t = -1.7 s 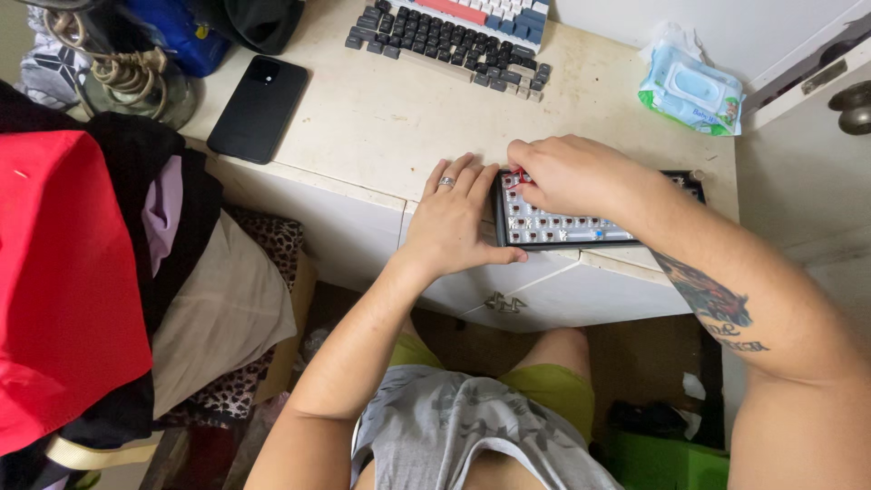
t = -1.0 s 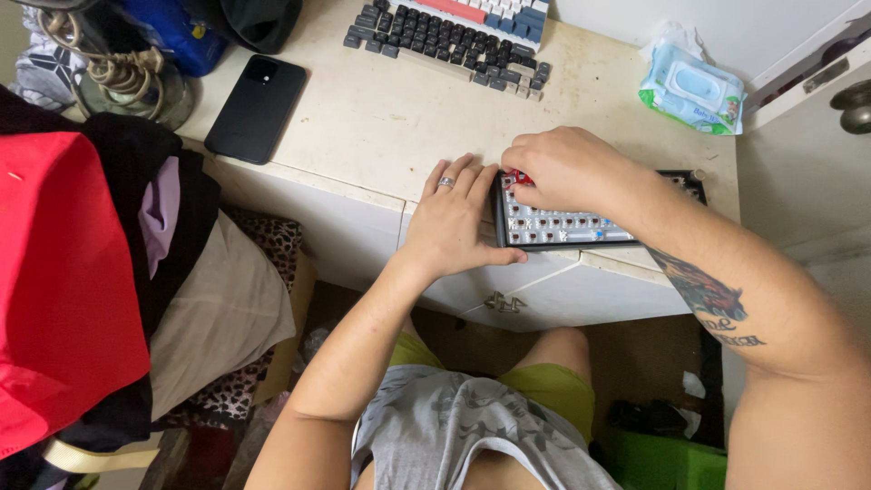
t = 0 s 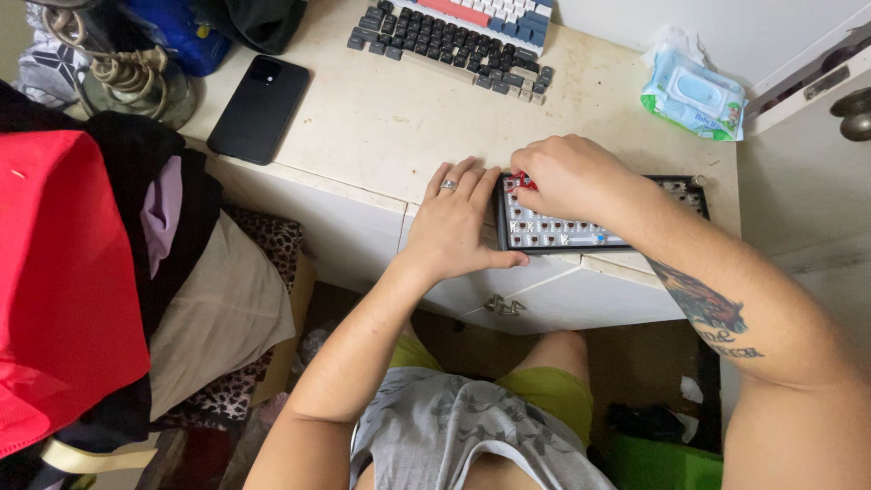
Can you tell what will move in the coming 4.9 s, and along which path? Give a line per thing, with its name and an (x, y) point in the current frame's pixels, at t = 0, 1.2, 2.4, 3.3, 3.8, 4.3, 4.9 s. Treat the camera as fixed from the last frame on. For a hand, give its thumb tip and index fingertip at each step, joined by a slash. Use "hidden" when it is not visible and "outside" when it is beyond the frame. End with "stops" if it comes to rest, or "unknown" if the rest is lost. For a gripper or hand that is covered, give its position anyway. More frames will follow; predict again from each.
red plastic switch puller: (524, 181) (515, 180) (517, 182) (518, 182) (585, 135) (597, 185) (525, 180)
black keyboard without keycaps: (603, 214) (600, 214) (604, 212) (605, 212) (603, 212) (615, 215) (632, 218)
small white keyboard switch: hidden hidden hidden hidden (551, 139) (563, 168) (488, 159)
left hand: (524, 266)/(491, 165) (520, 265)/(492, 164) (522, 261)/(492, 161) (522, 263)/(495, 162) (523, 262)/(493, 164) (525, 212)/(516, 176) (483, 166)/(477, 159)
right hand: (522, 194)/(531, 179) (518, 190)/(522, 179) (519, 190)/(520, 180) (520, 189)/(518, 178) (567, 149)/(570, 131) (575, 185)/(584, 164) (508, 185)/(510, 157)

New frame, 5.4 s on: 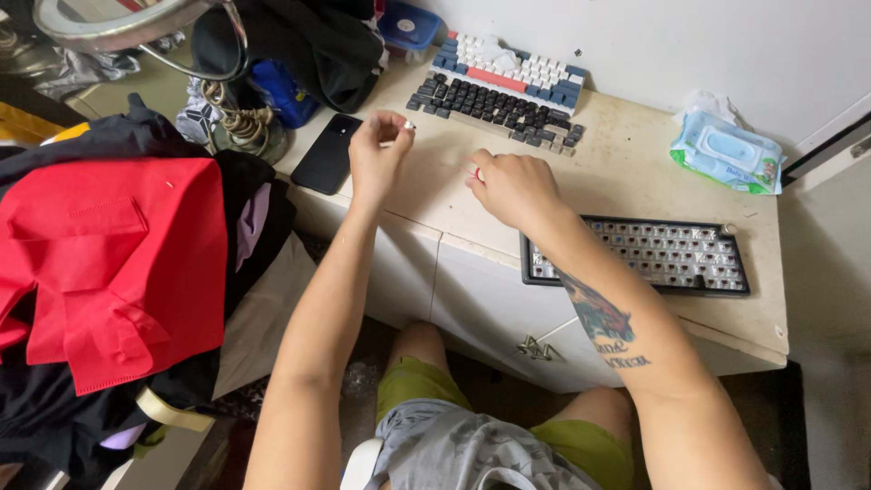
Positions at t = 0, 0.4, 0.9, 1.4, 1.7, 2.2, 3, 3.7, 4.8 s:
red plastic switch puller: (475, 174) (440, 158) (445, 159) (532, 153) (561, 186) (557, 218) (544, 209) stops
black keyboard without keycaps: (633, 255) (633, 255) (633, 255) (633, 255) (614, 247) stops
left hand: (407, 129)/(404, 127) (410, 110)/(405, 108) (413, 113)/(404, 107) (495, 180)/(486, 157) (541, 257)/(526, 199) (533, 285)/(518, 197) stops
right hand: (469, 182)/(482, 165) (440, 174)/(455, 158) (444, 174)/(457, 156) (529, 162)/(522, 145) (550, 199)/(557, 178) (547, 229)/(552, 205) (543, 223)/(542, 207) stops

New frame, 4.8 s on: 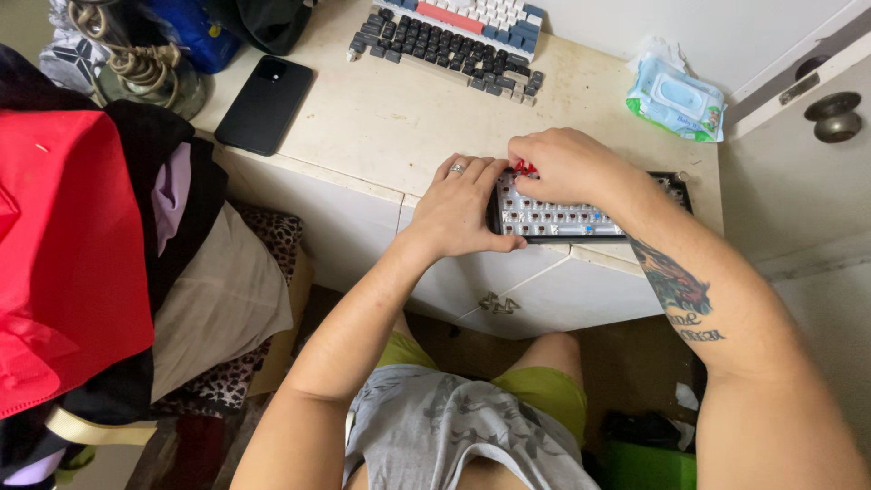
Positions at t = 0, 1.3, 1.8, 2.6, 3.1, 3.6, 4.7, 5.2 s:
left hand: (520, 250)/(503, 159) (523, 256)/(503, 156) (524, 258)/(508, 160) (525, 228)/(500, 132) (517, 245)/(501, 147) (522, 250)/(502, 156) stops
right hand: (520, 183)/(521, 167) (545, 195)/(536, 132) (562, 225)/(584, 181) (597, 220)/(617, 198) (579, 217)/(608, 182) (526, 197)/(513, 147) (525, 183)/(525, 167) (521, 185)/(523, 170)

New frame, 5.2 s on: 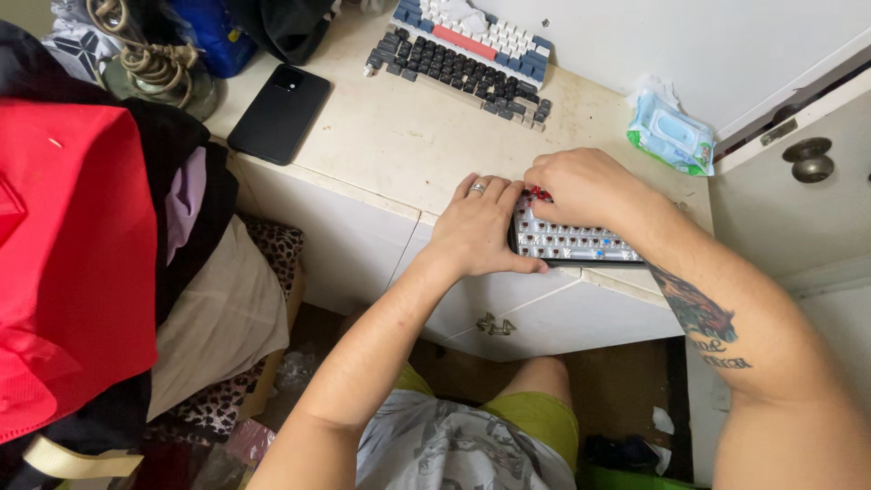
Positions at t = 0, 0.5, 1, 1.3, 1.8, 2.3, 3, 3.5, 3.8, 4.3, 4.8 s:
red plastic switch puller: (539, 195) (540, 195) (541, 195) (591, 159) (552, 175) (515, 165) (501, 131) (457, 132) (459, 130) (515, 137) (571, 198)
small white keyboard switch: hidden hidden hidden (567, 166) (537, 174) (492, 163) (439, 132) (417, 109) (406, 97) (388, 79) (388, 79)
left hand: (542, 276)/(516, 181) (541, 275)/(515, 183) (541, 273)/(515, 183) (543, 275)/(517, 182) (523, 190)/(520, 157) (487, 171)/(493, 155) (435, 140)/(440, 126) (392, 77)/(391, 71) (386, 76)/(388, 74) (428, 126)/(426, 96) (552, 273)/(525, 189)
right hand: (540, 208)/(541, 194) (541, 209)/(544, 195) (541, 207)/(545, 195) (582, 170)/(589, 164) (563, 180)/(558, 167) (511, 174)/(510, 166) (491, 145)/(488, 134) (456, 148)/(456, 131) (456, 146)/(457, 130) (508, 146)/(504, 133) (567, 211)/(563, 192)

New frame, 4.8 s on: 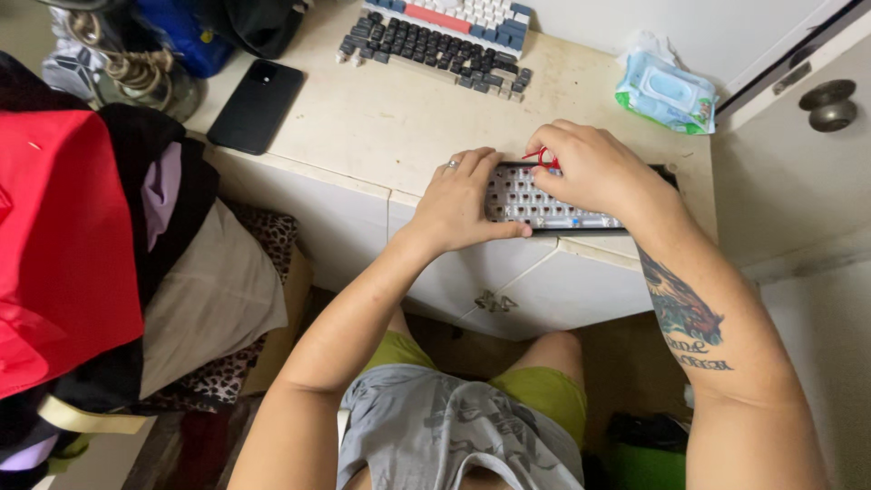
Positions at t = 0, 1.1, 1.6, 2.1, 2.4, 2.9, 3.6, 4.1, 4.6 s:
red plastic switch puller: (543, 158) (528, 161) (528, 160) (528, 162) stops
right hand: (538, 172)/(534, 153) (528, 172)/(530, 157) (527, 174)/(536, 153) (529, 175)/(533, 158) (526, 177)/(530, 159) stops

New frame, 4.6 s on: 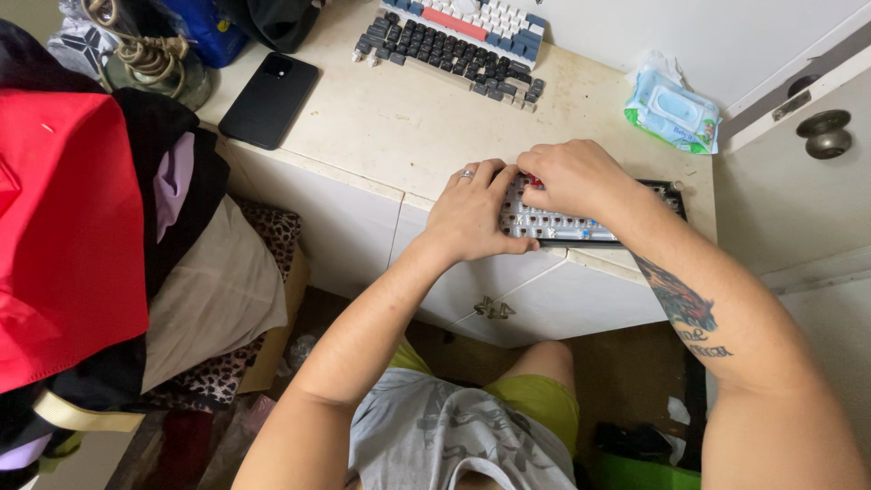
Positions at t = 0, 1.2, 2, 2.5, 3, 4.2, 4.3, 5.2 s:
red plastic switch puller: (533, 181) (534, 179) (536, 186) (543, 150) (481, 124) (447, 109) (448, 110) (511, 110)
small white keyboard switch: hidden hidden hidden (519, 150) (452, 124) hidden hidden (399, 52)
left hand: (533, 250)/(511, 162) (532, 251)/(511, 162) (533, 252)/(510, 164) (509, 169)/(507, 137) (447, 134)/(445, 123) (386, 59)/(379, 58) (387, 59)/(381, 53) (469, 147)/(466, 102)
right hand: (530, 191)/(533, 176) (529, 193)/(534, 175) (530, 191)/(534, 174) (530, 161)/(533, 140) (471, 142)/(470, 116) (441, 129)/(450, 108) (440, 129)/(448, 108) (502, 123)/(505, 102)

